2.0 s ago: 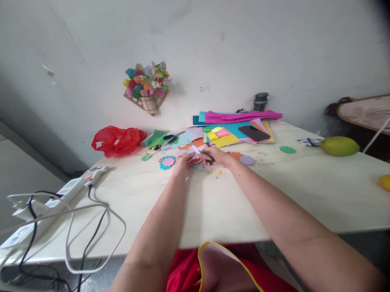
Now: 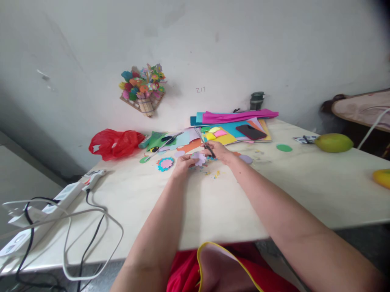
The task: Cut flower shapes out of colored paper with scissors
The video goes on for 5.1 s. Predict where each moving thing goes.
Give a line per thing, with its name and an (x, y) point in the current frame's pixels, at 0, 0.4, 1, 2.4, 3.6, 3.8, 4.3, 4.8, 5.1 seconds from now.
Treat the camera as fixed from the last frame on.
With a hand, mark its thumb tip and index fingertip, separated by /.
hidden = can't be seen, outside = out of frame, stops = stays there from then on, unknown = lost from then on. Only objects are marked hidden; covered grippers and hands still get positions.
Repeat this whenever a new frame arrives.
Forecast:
black-handled scissors: (205, 144) (204, 148) (203, 149) (203, 156) stops
lavender paper flower: (198, 159) (201, 161) (194, 153) (188, 152) stops
left hand: (199, 159)/(197, 160) (201, 163)/(200, 162) (195, 156)/(193, 157) (190, 154)/(186, 155) stops
right hand: (198, 153)/(203, 149) (201, 156)/(199, 150) (197, 157)/(199, 152) (196, 160)/(203, 163) (198, 164)/(204, 164) stops

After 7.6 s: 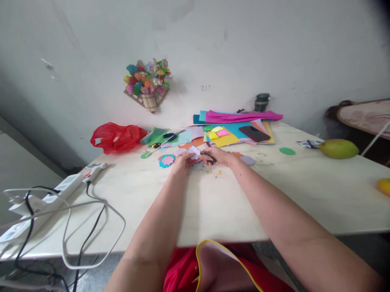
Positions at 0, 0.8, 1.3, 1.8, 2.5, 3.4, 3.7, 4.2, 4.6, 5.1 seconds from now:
lavender paper flower: (194, 152) (194, 152) (194, 152) (194, 151) (201, 160) (194, 151) (192, 150) stops
left hand: (195, 154)/(192, 153) (196, 153)/(194, 154) (196, 153)/(192, 154) (195, 154)/(190, 155) (201, 160)/(199, 159) (194, 153)/(190, 154) (192, 152)/(187, 154) stops
right hand: (196, 159)/(203, 160) (193, 160)/(200, 159) (193, 161)/(201, 160) (194, 160)/(202, 161) (200, 154)/(202, 148) (199, 157)/(200, 152) (199, 155)/(203, 159) (198, 159)/(204, 161) stops

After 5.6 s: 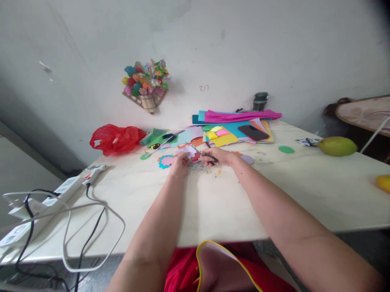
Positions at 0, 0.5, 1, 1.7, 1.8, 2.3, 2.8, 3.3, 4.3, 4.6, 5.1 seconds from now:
left hand: (189, 153)/(184, 153) (189, 153)/(184, 153) (188, 153)/(183, 153) (188, 153)/(184, 152) (188, 153)/(184, 152) (188, 153)/(185, 152) (189, 153)/(186, 151) (190, 154)/(186, 151) (193, 155)/(191, 154) stops

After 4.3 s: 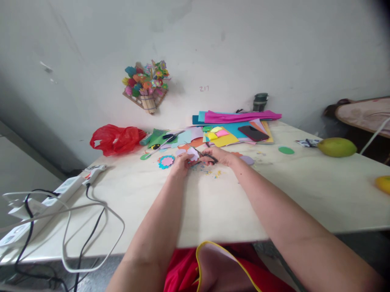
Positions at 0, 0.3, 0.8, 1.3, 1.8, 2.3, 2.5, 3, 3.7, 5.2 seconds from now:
right hand: (199, 161)/(202, 163) (199, 159)/(203, 161) (197, 160)/(203, 161) (196, 159)/(200, 161) (196, 159)/(200, 162) (196, 160)/(201, 161) (196, 160)/(200, 161) (195, 160)/(201, 161) (194, 159)/(202, 160) (198, 157)/(203, 153)

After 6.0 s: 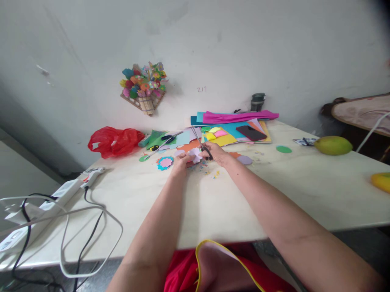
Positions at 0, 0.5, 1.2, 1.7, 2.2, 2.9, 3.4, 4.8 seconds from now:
black-handled scissors: (204, 148) (204, 149) (205, 155) stops
right hand: (198, 156)/(199, 149) (199, 156)/(204, 157) (199, 161)/(206, 162) (201, 164)/(205, 163) stops

